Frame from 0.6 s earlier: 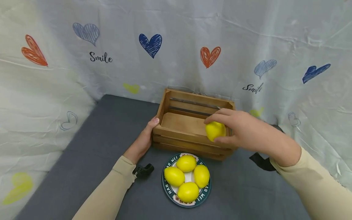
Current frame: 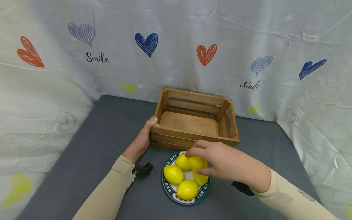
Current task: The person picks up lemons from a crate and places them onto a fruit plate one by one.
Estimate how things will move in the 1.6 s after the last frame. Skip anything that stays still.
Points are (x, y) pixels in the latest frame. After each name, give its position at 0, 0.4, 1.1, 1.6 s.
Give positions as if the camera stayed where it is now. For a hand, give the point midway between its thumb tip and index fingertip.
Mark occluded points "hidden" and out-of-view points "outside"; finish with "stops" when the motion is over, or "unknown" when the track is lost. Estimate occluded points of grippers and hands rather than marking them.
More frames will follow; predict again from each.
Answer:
yellow lemon: (198, 163) (192, 170) (187, 173) (187, 172)
right hand: (191, 166) (185, 174) (186, 172) (186, 170)

